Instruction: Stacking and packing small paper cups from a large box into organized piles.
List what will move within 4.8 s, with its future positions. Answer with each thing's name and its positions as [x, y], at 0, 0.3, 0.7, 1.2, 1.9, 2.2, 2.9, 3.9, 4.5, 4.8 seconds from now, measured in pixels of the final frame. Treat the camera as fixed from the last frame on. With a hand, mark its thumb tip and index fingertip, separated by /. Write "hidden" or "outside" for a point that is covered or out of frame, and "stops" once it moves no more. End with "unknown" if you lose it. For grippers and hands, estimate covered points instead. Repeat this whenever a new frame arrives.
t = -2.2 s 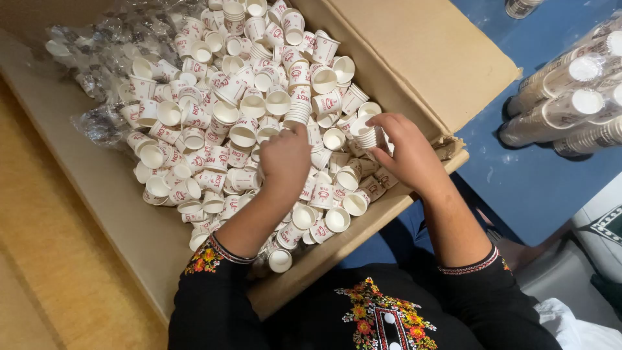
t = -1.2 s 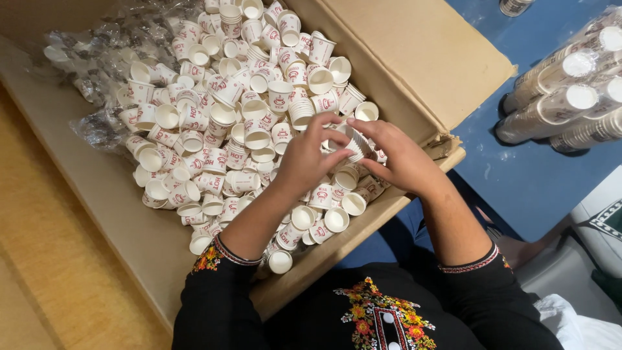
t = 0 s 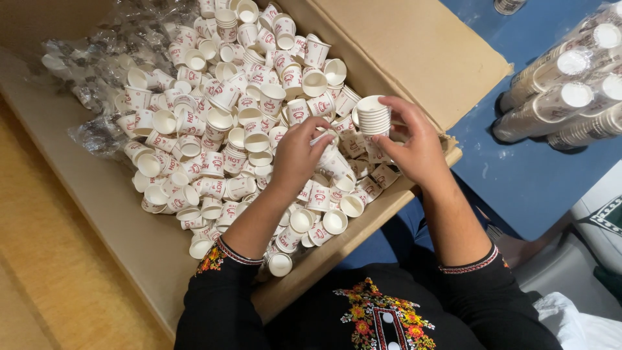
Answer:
stack of nested paper cups: [373, 118] [350, 148] [403, 101] [359, 140] [383, 126] [361, 140] [402, 108] [386, 115] stops
left hand: [335, 143]/[327, 126] [337, 138]/[332, 130] [368, 142]/[371, 128] [332, 125]/[331, 112] [347, 135]/[346, 117] [347, 132]/[348, 105] [374, 151]/[371, 148] [352, 168]/[352, 159] [347, 165]/[343, 162] [343, 159]/[354, 153]
right hand: [375, 139]/[382, 101] [360, 169]/[344, 127] [394, 118]/[420, 84] [369, 165]/[371, 109] [380, 145]/[389, 95] [369, 164]/[364, 106] [392, 128]/[420, 83] [381, 138]/[397, 89] stops

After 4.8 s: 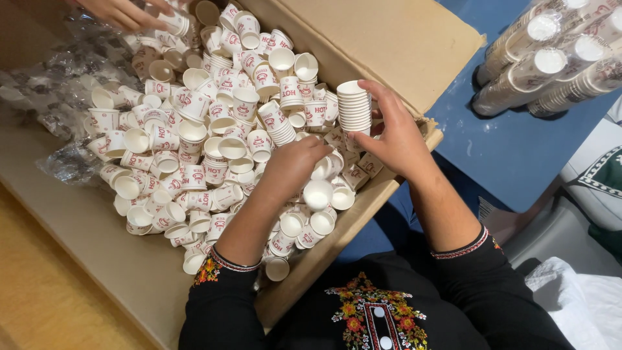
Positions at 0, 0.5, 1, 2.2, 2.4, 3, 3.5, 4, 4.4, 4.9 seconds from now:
stack of nested paper cups: [354, 110] [356, 110] [356, 113] [355, 110] [357, 112] [343, 131] [331, 153] [346, 123] [333, 144] [349, 114]
white paper cup: hidden hidden hidden hidden hidden [289, 132] [310, 140] hidden hidden hidden
left hand: [318, 158]/[329, 151] [310, 156]/[318, 145] [314, 153]/[316, 146] [326, 164]/[328, 165] [314, 153]/[316, 154] [285, 128]/[286, 116] [311, 133]/[307, 127] [322, 160]/[314, 153] [296, 127]/[285, 111] [334, 175]/[331, 169]
right hand: [351, 136]/[362, 82] [353, 136]/[365, 82] [354, 137]/[361, 85] [353, 140]/[366, 77] [355, 141]/[369, 78] [351, 155]/[342, 100] [350, 176]/[325, 127] [348, 153]/[349, 95] [350, 169]/[324, 120] [350, 146]/[358, 84]

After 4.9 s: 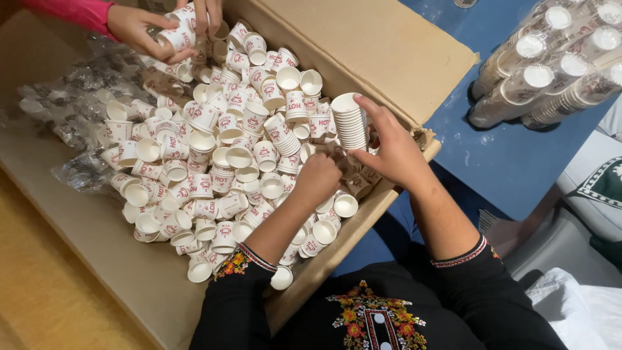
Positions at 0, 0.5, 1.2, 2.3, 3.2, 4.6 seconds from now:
stack of nested paper cups: [350, 124] [335, 147] [350, 128] [355, 123] [360, 122] [342, 154]
left hand: [336, 184]/[333, 179] [316, 138]/[305, 138] [325, 192]/[317, 169] [320, 147]/[307, 132] [332, 163]/[321, 136] [313, 142]/[302, 124]
right hand: [351, 155]/[358, 96] [348, 175]/[334, 118] [351, 160]/[356, 98] [353, 157]/[368, 89] [356, 156]/[371, 88] [360, 180]/[337, 123]

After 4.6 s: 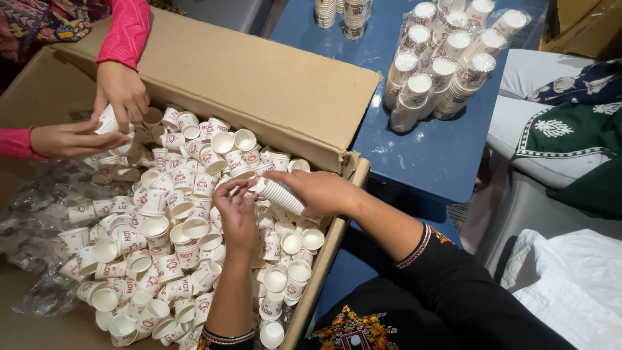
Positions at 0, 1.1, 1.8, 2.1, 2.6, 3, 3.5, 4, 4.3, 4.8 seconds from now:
stack of nested paper cups: [280, 195] [275, 179] [280, 178] [279, 177] [269, 211] [271, 201] [285, 154] [275, 166] [272, 167] [280, 164]
clear plastic sleeve: hidden hidden hidden hidden hidden hidden hidden [20, 303] [23, 299] outside
white paper cup: hidden hidden hidden [274, 209] [247, 205] hidden hidden hidden hidden hidden
left hand: [249, 195]/[235, 181] [284, 213]/[283, 204] [280, 211]/[280, 200] [267, 207]/[267, 195] [241, 210]/[248, 186] [244, 185]/[244, 168] [300, 221]/[291, 210] [145, 256]/[149, 260] [50, 304]/[42, 291] outside
right hand: [305, 213]/[264, 171] [292, 205]/[265, 150] [297, 203]/[271, 148] [295, 204]/[270, 147] [289, 205]/[255, 197] [300, 216]/[253, 185] [288, 186]/[302, 120] [283, 194]/[285, 131] [280, 192]/[280, 136] [289, 192]/[290, 130]

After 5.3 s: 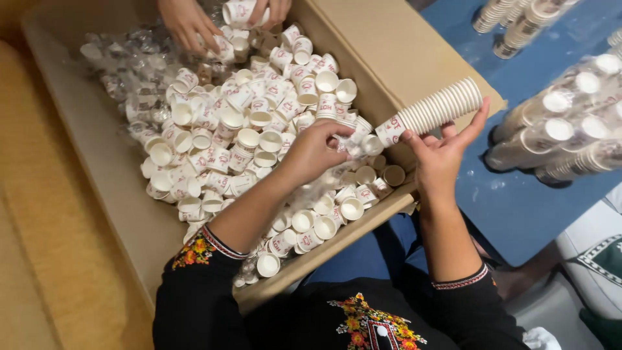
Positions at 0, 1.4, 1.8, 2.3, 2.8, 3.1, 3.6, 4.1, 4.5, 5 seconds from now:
stack of nested paper cups: [430, 112] [425, 114] [388, 132] [359, 154] [379, 134] [403, 123] [423, 117] [412, 122] [412, 121] [401, 129]
clear plastic sleeve: [340, 156] [348, 161] [326, 159] [340, 166] [344, 148] [351, 153] [351, 148] [372, 159] [367, 162] [363, 168]
white paper cup: hidden hidden [322, 107] [345, 129] hidden hidden hidden hidden hidden hidden
left hand: [350, 158]/[352, 134] [346, 159]/[343, 146] [318, 109]/[321, 111] [344, 129]/[344, 132] [322, 135]/[326, 111] [331, 137]/[334, 130] [345, 151]/[343, 131] [371, 176]/[364, 138] [363, 173]/[365, 139] [364, 170]/[363, 139]
right hand: [408, 133]/[483, 106] [403, 137]/[480, 98] [376, 165]/[419, 96] [367, 186]/[373, 120] [370, 170]/[405, 104] [381, 155]/[445, 103] [401, 139]/[476, 105] [392, 151]/[464, 102] [392, 147]/[463, 104] [383, 159]/[452, 107]

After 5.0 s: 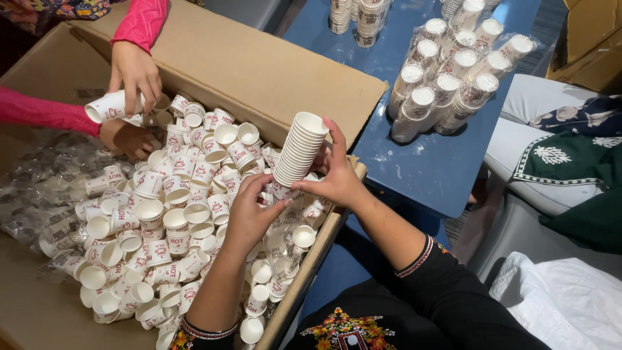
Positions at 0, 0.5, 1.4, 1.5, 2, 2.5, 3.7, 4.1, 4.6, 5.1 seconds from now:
stack of nested paper cups: [298, 154] [297, 155] [278, 170] [275, 172] [267, 180] [265, 185] [274, 189] [274, 191] [267, 214] [281, 181]
clear plastic sleeve: [279, 206] [277, 209] [275, 209] [274, 209] [268, 203] [267, 202] [276, 197] [275, 197] [268, 217] [279, 185]
left hand: [287, 203]/[273, 175] [284, 197]/[271, 173] [287, 198]/[263, 167] [286, 198]/[262, 168] [282, 197]/[259, 170] [278, 196]/[257, 169] [293, 198]/[284, 174] [278, 192]/[283, 176] [246, 175]/[252, 169] [249, 186]/[244, 168]
right hand: [295, 188]/[328, 119] [298, 187]/[326, 121] [294, 190]/[292, 142] [295, 190]/[290, 147] [292, 193]/[278, 159] [293, 197]/[274, 171] [295, 192]/[294, 183] [294, 192]/[291, 181] [298, 187]/[293, 173] [291, 186]/[294, 178]

